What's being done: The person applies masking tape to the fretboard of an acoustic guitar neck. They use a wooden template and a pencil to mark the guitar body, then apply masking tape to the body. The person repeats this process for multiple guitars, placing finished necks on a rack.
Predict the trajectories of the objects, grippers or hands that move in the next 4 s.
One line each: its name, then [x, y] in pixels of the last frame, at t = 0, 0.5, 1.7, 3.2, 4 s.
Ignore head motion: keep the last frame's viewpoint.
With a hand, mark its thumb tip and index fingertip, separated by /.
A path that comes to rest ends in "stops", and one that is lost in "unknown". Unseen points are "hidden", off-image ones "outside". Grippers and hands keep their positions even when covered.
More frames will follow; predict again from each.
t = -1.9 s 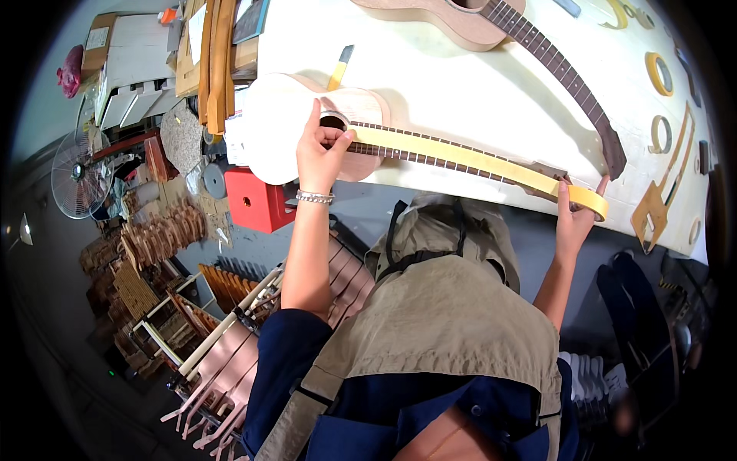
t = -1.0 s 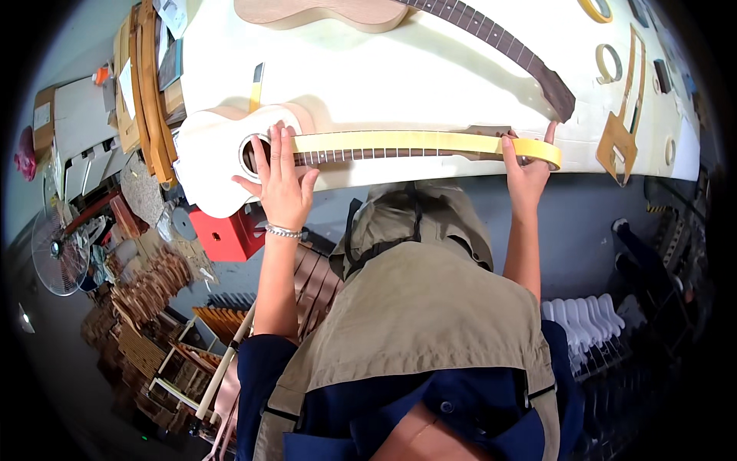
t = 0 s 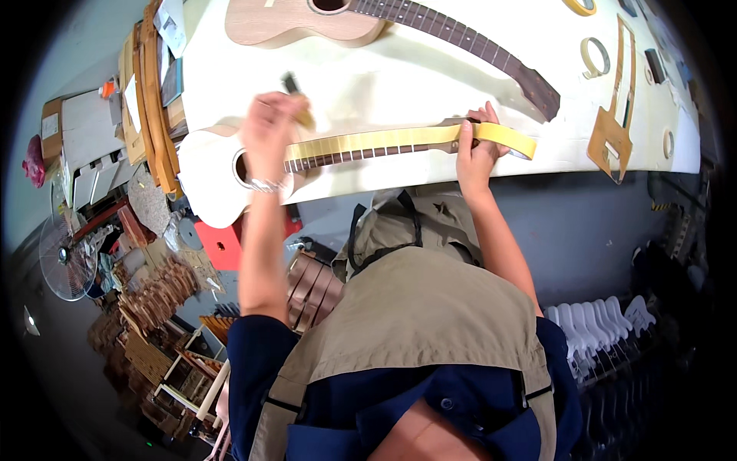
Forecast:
yellow-handled blade: [298, 101] [422, 152] [359, 185] [359, 185] [425, 153]
left hand: [296, 100]/[286, 99] [423, 151]/[407, 125] [269, 163]/[262, 157] [431, 176]/[421, 132] [422, 152]/[408, 124]
right hand: [466, 124]/[489, 103] [460, 128]/[473, 107] [482, 137]/[501, 107] [473, 122]/[521, 103] [468, 127]/[501, 99]

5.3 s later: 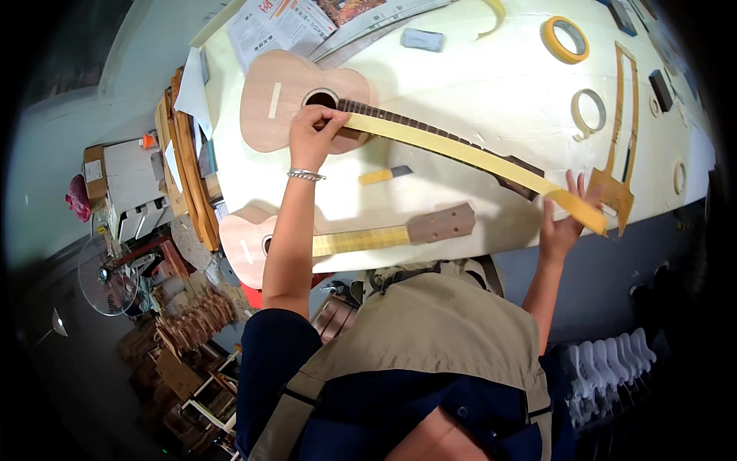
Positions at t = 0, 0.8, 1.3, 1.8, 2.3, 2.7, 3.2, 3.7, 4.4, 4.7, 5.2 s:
wide yellow masking tape roll: [582, 212] [570, 212] [562, 205] [560, 202] [558, 203] [556, 234] [532, 204] [566, 205] [565, 205] [555, 198] [550, 198]
yellow-handled blade: [385, 175] [385, 175] [389, 179] [394, 183] [484, 173] [486, 165] [460, 173] [427, 183] stops
left hand: [338, 113]/[335, 112] [338, 106]/[305, 83] [414, 168]/[400, 115] [382, 184]/[383, 175] [480, 176]/[480, 142] [470, 179]/[477, 152] [472, 186]/[466, 177] [340, 114]/[338, 106] [347, 131]/[336, 94] [368, 151]/[341, 102] [458, 202]/[468, 181]
right hand: [576, 196]/[600, 182] [552, 194]/[594, 191] [539, 182]/[584, 183] [537, 179]/[542, 172] [535, 179]/[535, 175] [509, 217]/[539, 194] [502, 206]/[538, 179] [534, 183]/[577, 170] [536, 182]/[584, 183] [531, 175]/[581, 182] [526, 173]/[570, 172]

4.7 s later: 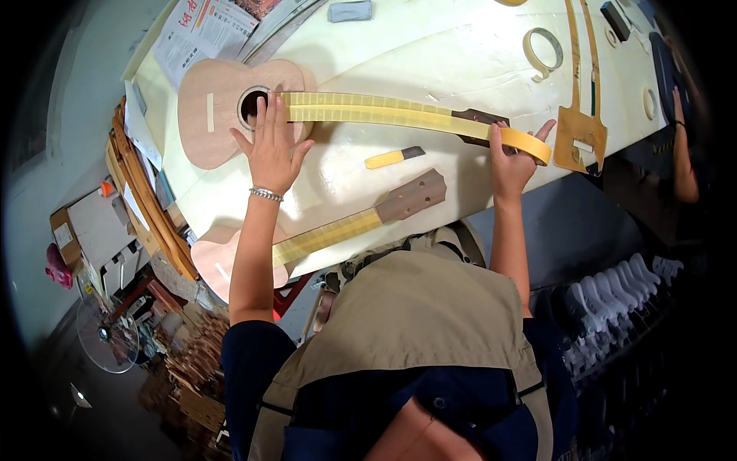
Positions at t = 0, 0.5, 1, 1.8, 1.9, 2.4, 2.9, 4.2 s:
small wooden guitar: [288, 250] [288, 250] [288, 250] [288, 250] [288, 250] [279, 251] [222, 435] [445, 435]
small wooden guitar: [305, 107] [305, 107] [305, 107] [305, 107] [305, 107] [176, 129] [163, 264] [464, 429]
wide yellow masking tape roll: [525, 145] [520, 146] [518, 147] [469, 37] stops
yellow-handled blade: [394, 157] [394, 157] [448, 136] [412, 153] [398, 157] stops
left hand: [316, 140]/[277, 97] [424, 170]/[429, 146] [440, 137]/[432, 108] [393, 148]/[402, 131] [395, 123]/[398, 99] [198, 93]/[185, 62] [93, 308]/[74, 284] [482, 423]/[512, 412]
right hand: [495, 127]/[549, 124] [489, 125]/[535, 116] [485, 126]/[526, 112] [458, 58]/[459, 45] [444, 89]/[449, 76] [333, 207]/[323, 195] [221, 460]/outside [459, 458]/[458, 459]

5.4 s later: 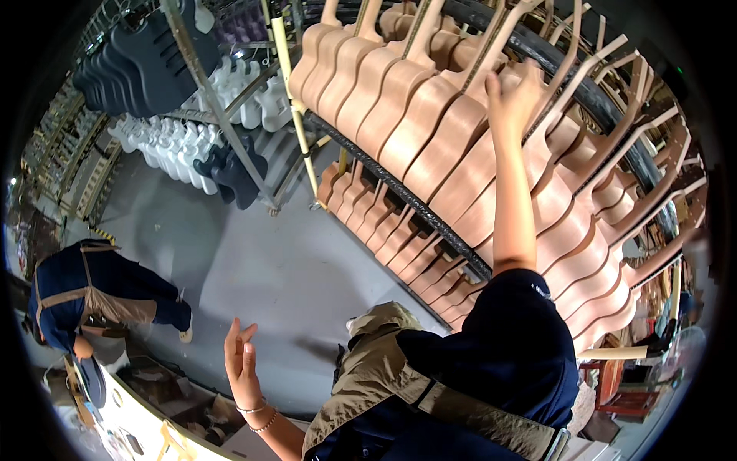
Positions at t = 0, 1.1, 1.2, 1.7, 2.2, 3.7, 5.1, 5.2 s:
wooden forked template: [175, 443] [175, 443] [175, 443] [175, 443] [175, 443] outside outside outside
left hand: [249, 342]/[236, 320] outside outside outside outside [259, 456]/outside outside outside
right hand: [488, 75]/[532, 61] outside outside outside outside outside outside outside

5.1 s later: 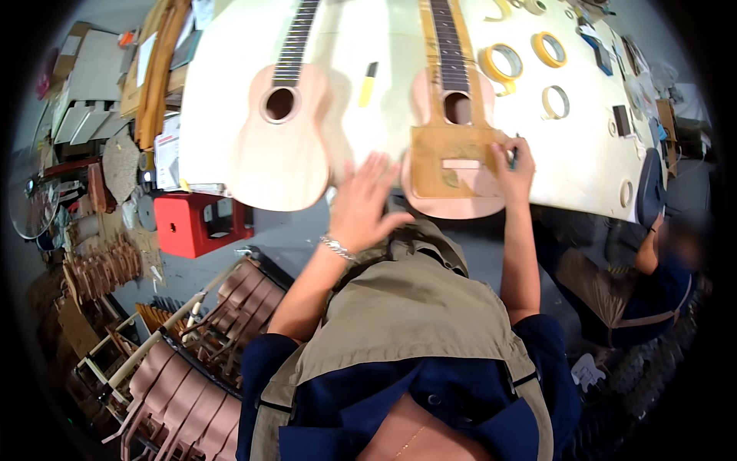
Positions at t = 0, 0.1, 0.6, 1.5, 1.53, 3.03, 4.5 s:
wooden forked template: [455, 145] [457, 140] [296, 117] [290, 141] [290, 142] [571, 178] [562, 166]
green pencil: [515, 153] [530, 155] [358, 120] [305, 175] [303, 177] [595, 202] [576, 145]
narrow cream masking tape roll: [555, 103] [555, 103] [555, 103] [555, 103] [555, 103] [555, 103] [540, 182]
left hand: [403, 209]/[389, 159] [310, 174]/[285, 141] [284, 208]/[248, 160] [299, 219]/[278, 169] [299, 219]/[278, 169] [378, 191]/[339, 135] [449, 184]/[439, 185]
right hand: [505, 141]/[513, 148] [508, 142]/[518, 153] [352, 110]/[361, 117] [300, 170]/[297, 163] [297, 171]/[294, 165] [586, 193]/[588, 198] [515, 181]/[521, 158]

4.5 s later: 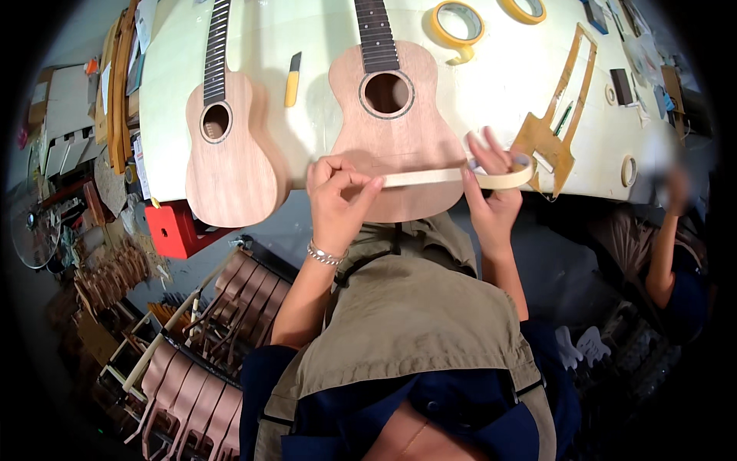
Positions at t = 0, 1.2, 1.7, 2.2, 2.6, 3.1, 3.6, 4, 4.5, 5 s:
yellow-handled blade: [293, 80] [289, 65] [422, 184] [415, 176] [173, 162] [168, 168] [162, 175] [162, 175] [168, 159] [236, 197]
narrow cream masking tape roll: [502, 172] [483, 154] [477, 153] [436, 243] [332, 156] [237, 191] [305, 175] [307, 170] stops
left hand: [384, 182]/[372, 184] [289, 75]/[274, 72] [405, 163]/[399, 166] [401, 155]/[395, 159] [174, 144]/[169, 142] [220, 195]/[216, 193] [228, 180]/[219, 184] [244, 193]/[240, 170] [181, 157]/[174, 150] [248, 179]/[245, 181]
right hand: [465, 173]/[469, 145] [451, 152]/[442, 132] [446, 152]/[442, 137] [389, 241]/[373, 239] [293, 166]/[323, 127] [225, 209]/[227, 176] [281, 166]/[261, 143] [282, 164]/[261, 143] [284, 164]/[262, 145] [277, 168]/[260, 151]

